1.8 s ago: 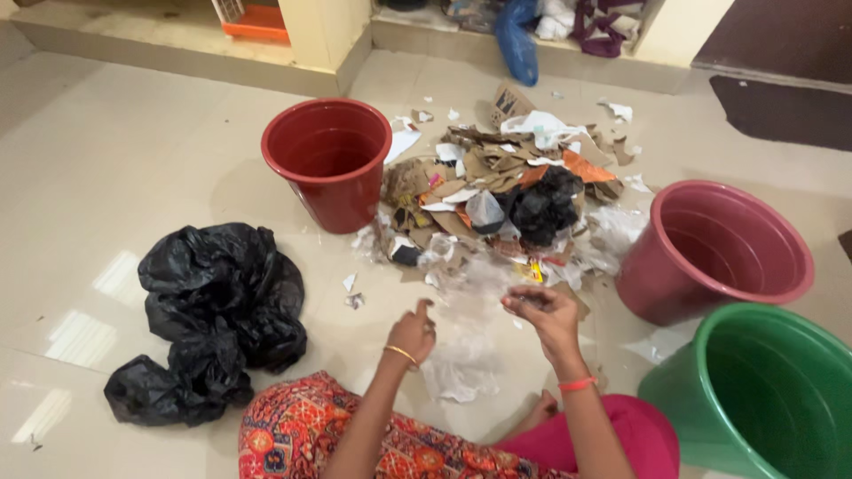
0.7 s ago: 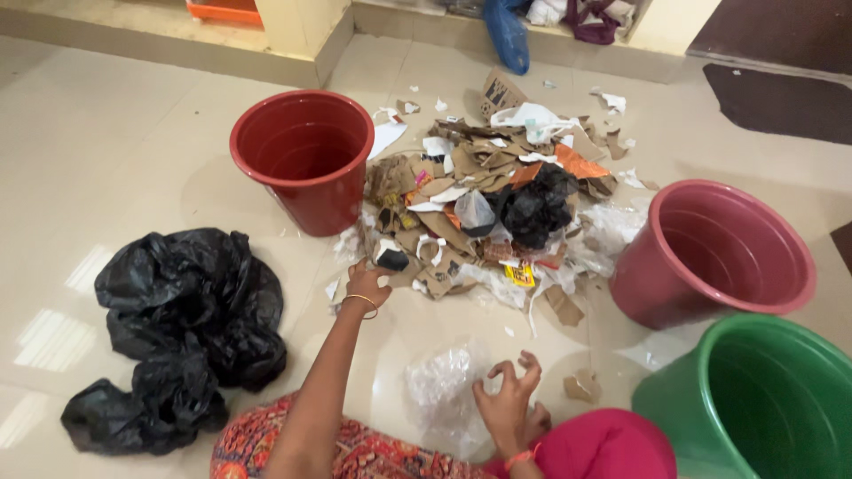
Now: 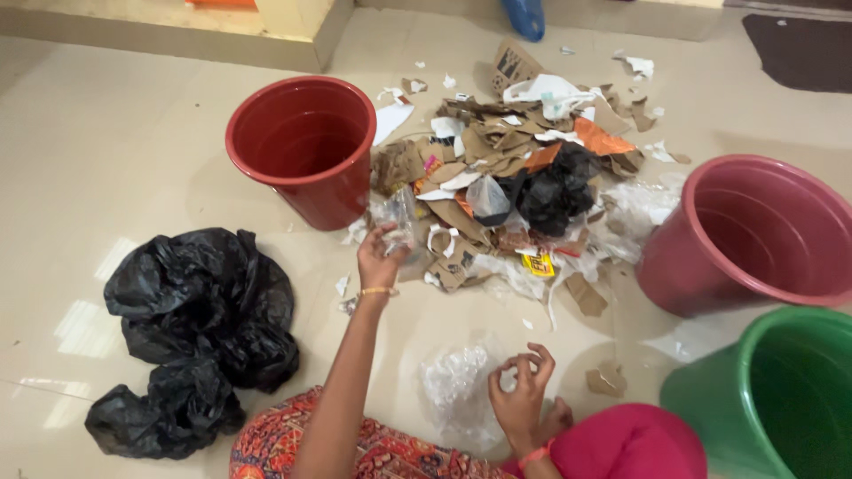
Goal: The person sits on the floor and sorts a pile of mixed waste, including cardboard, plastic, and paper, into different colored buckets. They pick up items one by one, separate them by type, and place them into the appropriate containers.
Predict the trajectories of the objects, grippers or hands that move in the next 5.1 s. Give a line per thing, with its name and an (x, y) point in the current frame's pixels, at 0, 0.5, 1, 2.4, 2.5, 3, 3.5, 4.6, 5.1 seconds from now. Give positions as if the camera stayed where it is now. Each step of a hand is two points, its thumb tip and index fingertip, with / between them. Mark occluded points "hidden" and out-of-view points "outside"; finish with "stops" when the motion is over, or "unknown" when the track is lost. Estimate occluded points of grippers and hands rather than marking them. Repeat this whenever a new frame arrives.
small clear plastic wrapper: (397, 220) (477, 379) (472, 377) hidden hidden hidden hidden hidden hidden
clear plastic scrap: (506, 271) (506, 271) (506, 271) (476, 354) (472, 357) (469, 364) hidden hidden hidden
thin clear plastic piece: hidden hidden hidden hidden hidden (569, 262) (568, 241) (471, 364) (474, 362)
left hand: (409, 246)/(395, 227) (484, 400)/(464, 365) (472, 407)/(465, 375) (473, 365)/(471, 358) (468, 373)/(469, 367) (463, 393)/(468, 391) (471, 406)/(474, 393) (453, 378)/(451, 356) (458, 375)/(454, 365)
right hand: (499, 374)/(505, 368) (515, 382)/(523, 377) (509, 331)/(509, 308) (478, 363)/(485, 358) (476, 373)/(485, 362) (554, 295)/(555, 292) (543, 252)/(564, 217) (479, 385)/(480, 367) (589, 289)/(603, 272)

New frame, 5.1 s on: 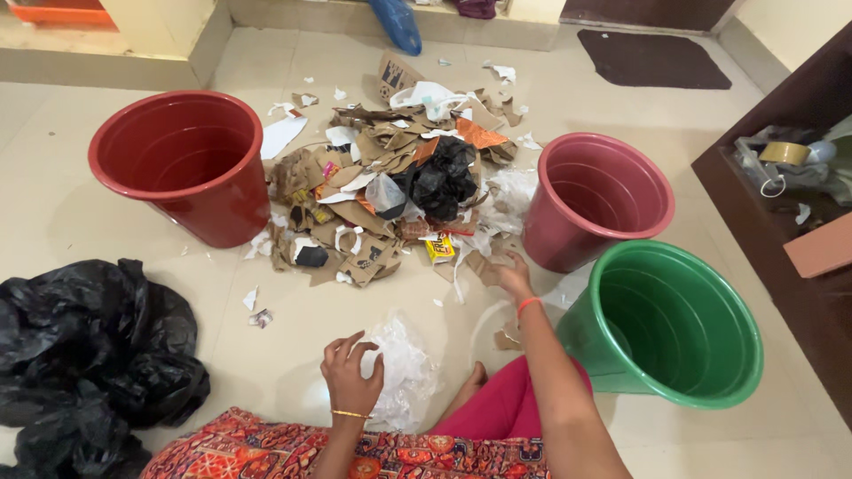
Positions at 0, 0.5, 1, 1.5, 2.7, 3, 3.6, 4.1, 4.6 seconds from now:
crinkled clear plastic film: (499, 229) (503, 228) (511, 236) (397, 351) (404, 342) (404, 342) hidden hidden hidden
clear plastic pouch: hidden hidden hidden (499, 227) (500, 222) (499, 212) (466, 253) (397, 326) (407, 330)
left hand: (380, 358)/(374, 350) (365, 347)/(358, 340) (390, 351)/(381, 340) (390, 352)/(370, 327) (375, 366)/(371, 354) (377, 363)/(365, 341) (379, 347)/(363, 325) (408, 340)/(364, 296) (395, 337)/(383, 327)
right hand: (489, 265)/(499, 248) (491, 253)/(514, 248) (503, 283)/(519, 253) (406, 380)/(402, 358) (507, 220)/(510, 215) (508, 219)/(511, 205) (493, 254)/(494, 243) (419, 324)/(416, 307) (417, 331)/(416, 319)

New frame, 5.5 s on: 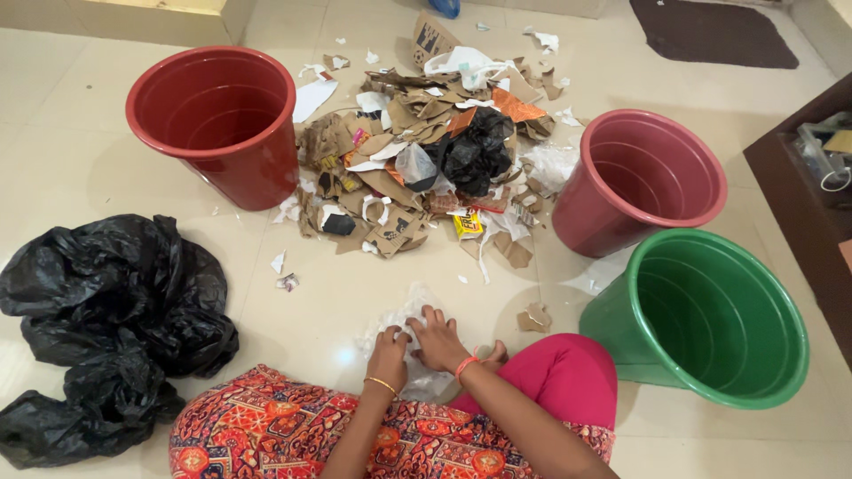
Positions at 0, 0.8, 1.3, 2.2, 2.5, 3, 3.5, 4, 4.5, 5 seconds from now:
yellow Frooti carton: (467, 224) (467, 224) (464, 224) (476, 217) (494, 218) (543, 218) (475, 262) (409, 307) (438, 291) (416, 312)
white paper scrap: hidden hidden hidden hidden hidden (530, 237) (447, 248) (385, 296) (360, 303) (351, 297)
left hand: (397, 358)/(409, 338) (392, 352)/(411, 328) (396, 356)/(410, 325) (399, 361)/(411, 329) (397, 352)/(409, 328) (409, 353)/(403, 332) (407, 293)/(407, 284) (384, 304)/(380, 300) (355, 307)/(348, 300) (340, 306)/(345, 296)
right hand: (415, 355)/(409, 320) (459, 263)/(447, 238) (469, 258)/(461, 246) (494, 228)/(500, 228) (513, 233)/(505, 232) (537, 244)/(528, 236) (488, 284)/(459, 282) (430, 322)/(417, 317) (452, 303)/(434, 305) (444, 317)/(437, 318)

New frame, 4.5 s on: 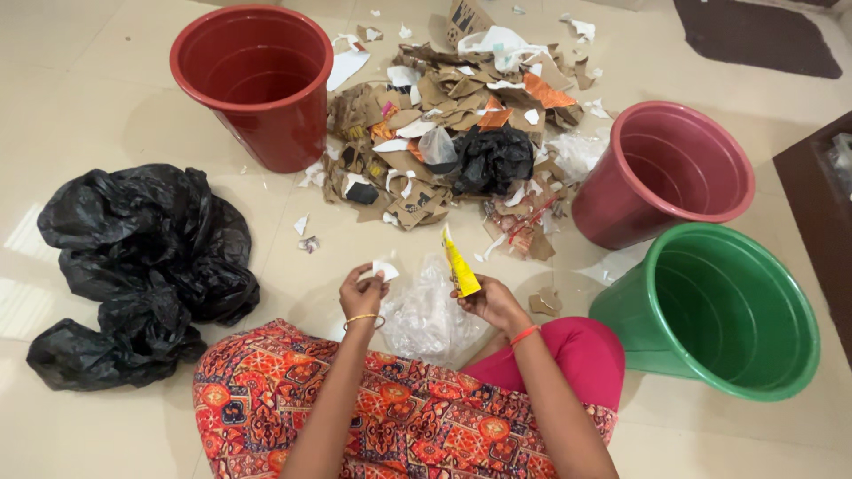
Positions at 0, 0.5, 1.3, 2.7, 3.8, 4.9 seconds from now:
green bucket: (711, 313) (711, 313) (711, 313) (711, 313) (737, 303) (778, 280)
yellow Frooti carton: (461, 266) (437, 284) (436, 301) stops
white paper scrap: (383, 270) (376, 263) (320, 251) (308, 261) stops
cardboard scrap with black and white patches: (361, 190) (361, 190) (361, 190) (359, 180) (446, 194) (549, 298)
left hand: (380, 272)/(374, 265) (366, 269)/(372, 259) (340, 281)/(325, 264) (389, 223)/(390, 196) (422, 204)/(425, 198) (515, 312)/(521, 294)
right hand: (473, 279)/(455, 280) (463, 292)/(456, 293) (456, 297)/(466, 306) (447, 269)/(454, 281) (684, 329)/(702, 334) (558, 304)/(558, 293)

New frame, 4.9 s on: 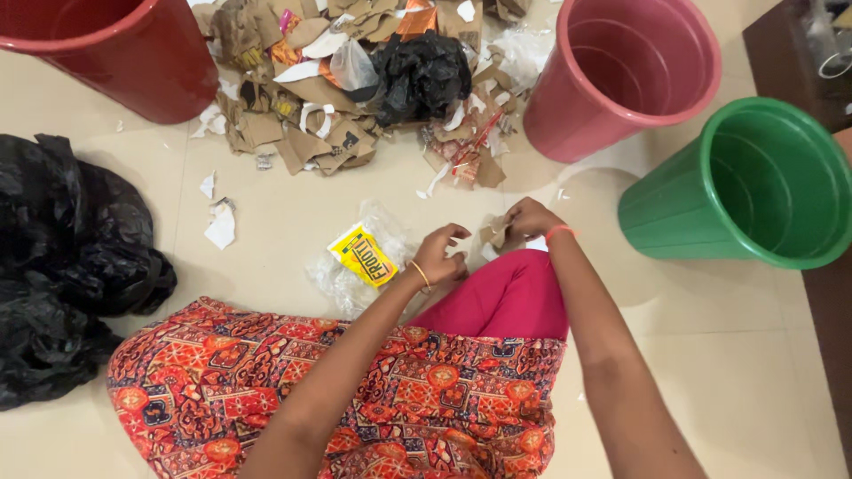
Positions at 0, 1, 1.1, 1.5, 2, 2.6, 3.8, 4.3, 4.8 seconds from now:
clear wrapper with red print: (465, 146) (472, 158) (473, 147) (473, 141) (375, 256) (362, 281) stops
curled white paper piece: (317, 120) (317, 120) (317, 120) (317, 120) (317, 120) (317, 120) (439, 187) (577, 175) (518, 217)
left hand: (461, 256)/(465, 236) (432, 252)/(437, 233) (425, 248)/(429, 229) (421, 221)/(415, 201) (370, 251)/(350, 229) (351, 191)/(310, 157) (428, 211)/(429, 198) (406, 214)/(405, 202) (415, 226)/(415, 215)
right hand: (508, 236)/(507, 224) (468, 211)/(464, 183) (478, 189)/(467, 165) (502, 146)/(509, 130) (414, 270)/(406, 263) (439, 221)/(438, 217) (447, 192)/(442, 184) (555, 194)/(574, 188) (521, 236)/(531, 224)

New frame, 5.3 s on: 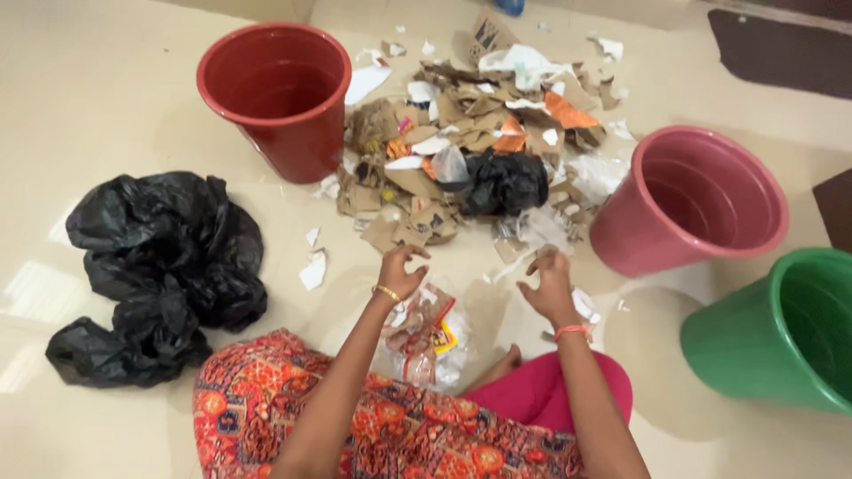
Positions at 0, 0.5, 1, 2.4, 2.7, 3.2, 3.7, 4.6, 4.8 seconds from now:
clear wrapper with red print: (419, 339) (419, 339) (419, 339) (419, 311) (425, 313) (428, 298) (426, 332) stops
translucent white plastic piece: (541, 230) (541, 230) (541, 200) (536, 216) (536, 216) (548, 208) (439, 253) (429, 301) (426, 302)
left hand: (426, 267)/(425, 256) (418, 275)/(419, 261) (429, 272)/(428, 258) (419, 341)/(420, 324) (418, 326)/(418, 320) (415, 325)/(423, 310) (408, 285)/(405, 271) (423, 318)/(428, 317) (422, 323)/(426, 322)
right hand: (517, 285)/(529, 271) (498, 264)/(518, 228) (511, 227)/(542, 209) (537, 252)/(523, 251) (517, 255)/(526, 232) (534, 228)/(569, 205) (432, 309)/(447, 264) (488, 222)/(500, 205) (488, 214)/(507, 184)

